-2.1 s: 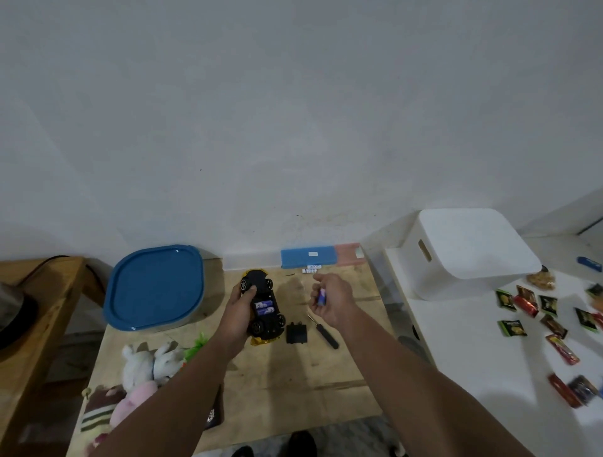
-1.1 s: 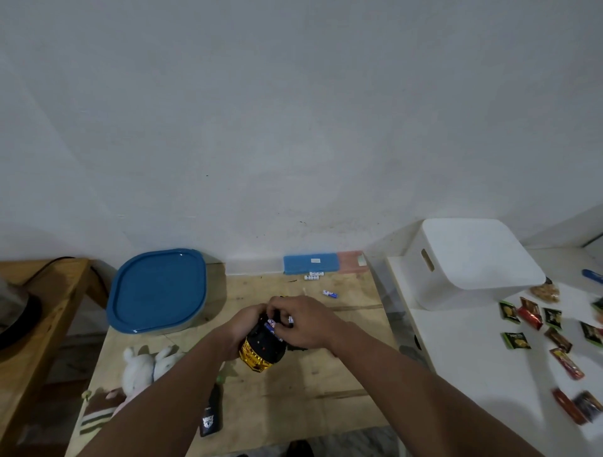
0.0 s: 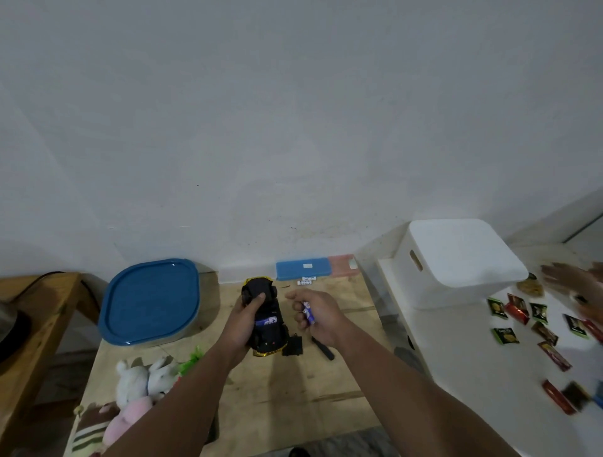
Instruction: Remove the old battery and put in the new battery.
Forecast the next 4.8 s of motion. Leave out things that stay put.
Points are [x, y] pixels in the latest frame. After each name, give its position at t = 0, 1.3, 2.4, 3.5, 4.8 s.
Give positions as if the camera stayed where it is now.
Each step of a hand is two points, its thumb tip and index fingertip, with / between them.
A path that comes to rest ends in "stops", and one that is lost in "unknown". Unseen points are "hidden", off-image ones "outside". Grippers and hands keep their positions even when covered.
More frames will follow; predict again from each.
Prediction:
yellow and black toy car: [265, 317] [275, 298] [258, 325] [266, 319] [266, 319]
blue and white battery: [308, 313] hidden [336, 317] [341, 321] hidden
blue and white battery: [267, 321] [296, 302] [327, 304] [334, 317] hidden
left hand: [264, 296]/[265, 293] [276, 285]/[272, 276] [259, 306]/[251, 314] [287, 292]/[281, 283] [336, 273]/[328, 260]
right hand: [296, 299]/[287, 300] [281, 303]/[289, 302] [321, 296]/[320, 299] [324, 307]/[323, 307] [347, 264]/[348, 258]

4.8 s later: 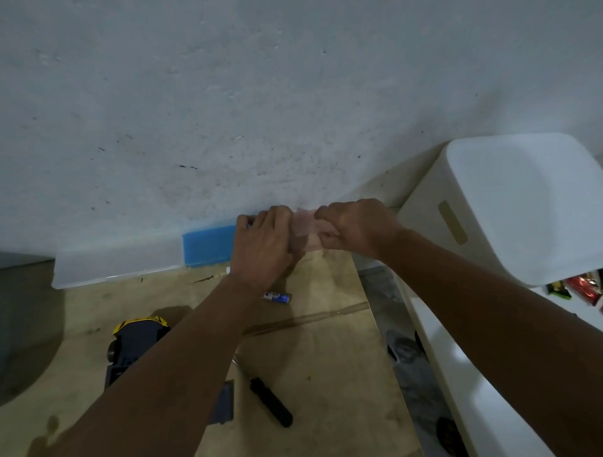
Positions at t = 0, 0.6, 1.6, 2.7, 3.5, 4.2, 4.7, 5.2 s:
yellow and black toy car: [135, 358] [135, 358] [135, 358] [135, 358] [149, 379] [72, 379] [56, 400] [74, 366]
blue and white battery: [277, 297] [277, 297] [277, 297] [277, 297] [221, 315] [134, 344] [122, 334] [105, 337]
blue and white battery: hidden [335, 219] [312, 222] stops
left hand: [300, 246]/[284, 224] [307, 256]/[290, 218] [309, 255]/[286, 213] [294, 248]/[284, 227] [163, 383]/[118, 368] [55, 377]/[56, 364] [14, 353]/[107, 334] [39, 320]/[133, 314]
right hand: [320, 232]/[322, 218] [321, 216]/[325, 215] [329, 225]/[324, 205] [330, 252]/[316, 235] [287, 326]/[266, 308] [122, 349]/[115, 335] [104, 348]/[116, 326] [77, 380]/[122, 319]

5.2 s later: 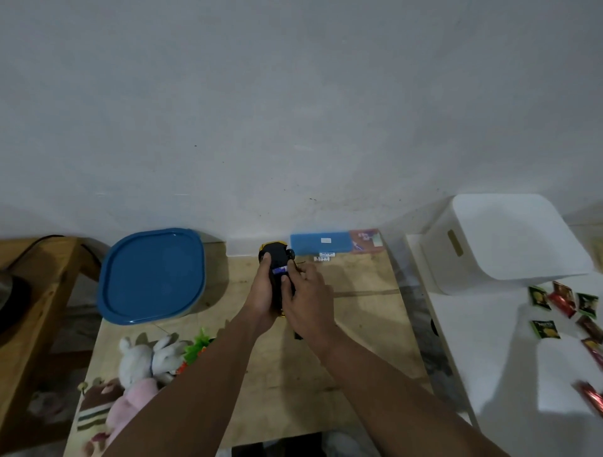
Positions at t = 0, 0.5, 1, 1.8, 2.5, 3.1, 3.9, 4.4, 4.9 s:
white battery: [322, 259] [322, 259] [317, 256] [308, 261] [294, 267] [279, 274] [276, 267] stops
white battery: [327, 254] [327, 254] [327, 254] [327, 254] [327, 254] [327, 254] [326, 263] [322, 258] [284, 273]
left hand: [268, 255]/[294, 261] [278, 258]/[277, 255] [271, 259]/[283, 263] [260, 260]/[279, 265] [270, 263]/[288, 270] [268, 260]/[287, 267] [275, 264]/[273, 257] [266, 262]/[281, 261] [265, 258]/[286, 260]
right hand: [286, 277]/[289, 263] [322, 267]/[318, 256] [324, 266]/[319, 262] [310, 266]/[302, 253] [283, 277]/[272, 268] [288, 280]/[277, 269] [331, 265]/[328, 257] [321, 264]/[318, 251] [287, 265]/[295, 261]

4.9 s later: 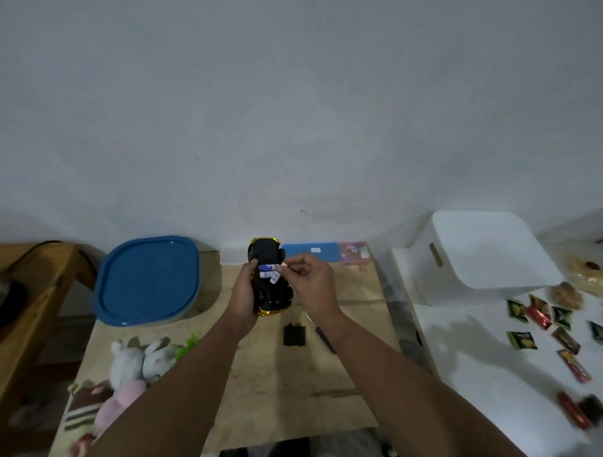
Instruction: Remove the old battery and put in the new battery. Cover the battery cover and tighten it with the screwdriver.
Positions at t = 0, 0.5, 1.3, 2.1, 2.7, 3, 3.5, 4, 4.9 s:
yellow and black toy car: [269, 276] [263, 272] [258, 267] [244, 300] [243, 306] [234, 307] [253, 308] [260, 310] [259, 303]
black battery cover: [294, 335] [294, 335] [294, 335] [293, 334] [295, 339] [297, 332] [260, 297] [266, 304] [264, 298]
blue and white battery: [269, 268] [263, 262] [257, 259] [244, 292] [241, 298] [232, 297] hidden hidden hidden
white battery: [267, 274] [264, 269] [258, 266] [246, 298] [245, 304] [236, 303] hidden hidden hidden
white battery: [275, 276] [267, 277] [258, 272] [248, 303] [245, 310] [236, 310] [250, 311] hidden hidden
left hand: [257, 263]/[278, 265] [251, 261]/[275, 260] [247, 249]/[261, 254] [254, 301]/[251, 291] [251, 306]/[248, 294] [241, 299]/[242, 292] [237, 265]/[274, 295] [248, 263]/[279, 297] [248, 259]/[282, 289]
right hand: [278, 269]/[285, 265] [276, 268]/[284, 271] [307, 283]/[301, 283] [297, 335]/[302, 325] [307, 332]/[304, 336] [313, 327]/[310, 333] [278, 287]/[275, 287] [277, 290]/[275, 290] [279, 285]/[277, 284]

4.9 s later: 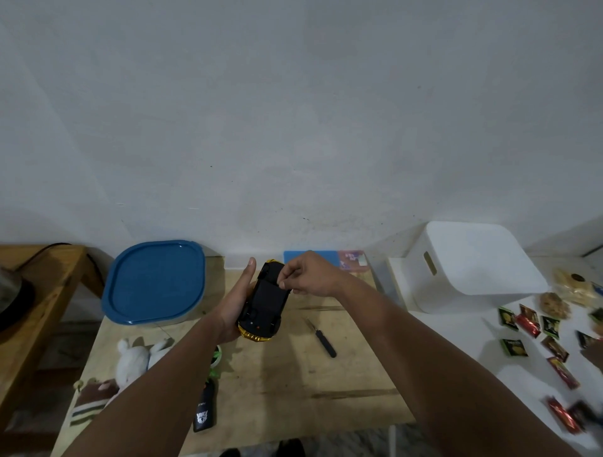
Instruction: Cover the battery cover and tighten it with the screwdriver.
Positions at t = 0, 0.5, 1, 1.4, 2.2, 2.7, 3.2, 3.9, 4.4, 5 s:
yellow and black toy car: [265, 302] [266, 301] [265, 305] [264, 291] [270, 290] [269, 291] [267, 304] [266, 318] [262, 315] [263, 313]
black battery cover: [269, 297] [271, 297] [270, 301] [268, 287] [271, 286] [270, 288] [268, 300] [269, 315] stops
black-handled screwdriver: [323, 340] [323, 340] [323, 340] [323, 340] [323, 340] [323, 340] [323, 340] [313, 305] [290, 309] [288, 306]
left hand: [256, 259]/[286, 289] [278, 283]/[284, 295] [275, 287]/[281, 296] [271, 274]/[280, 286] [271, 273]/[282, 277] [271, 275]/[281, 281] [266, 290]/[273, 292] [265, 309]/[266, 302] [263, 304]/[260, 297] [263, 303]/[261, 295]
right hand: [283, 285]/[281, 284] [283, 286]/[281, 284] [281, 292]/[282, 286] [279, 271]/[280, 272] [282, 278]/[279, 271] [291, 276]/[280, 268] [320, 323]/[324, 315] [312, 313]/[311, 312] [291, 313]/[284, 310] [288, 310]/[280, 308]

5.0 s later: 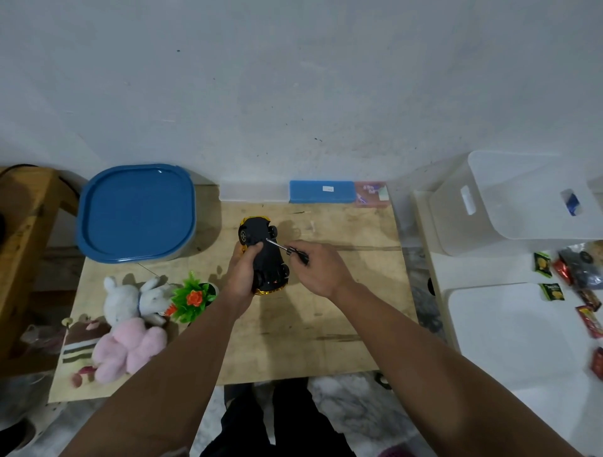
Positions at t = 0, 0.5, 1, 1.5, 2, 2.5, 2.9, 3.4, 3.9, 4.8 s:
right hand: [293, 254]/[283, 251] [296, 249]/[283, 240] [297, 249]/[282, 239] [299, 247]/[281, 242] [297, 249]/[293, 245] [292, 253]/[297, 249] [290, 246]/[299, 254] [287, 245]/[295, 253] [290, 246]/[287, 248] [289, 247]/[287, 246]

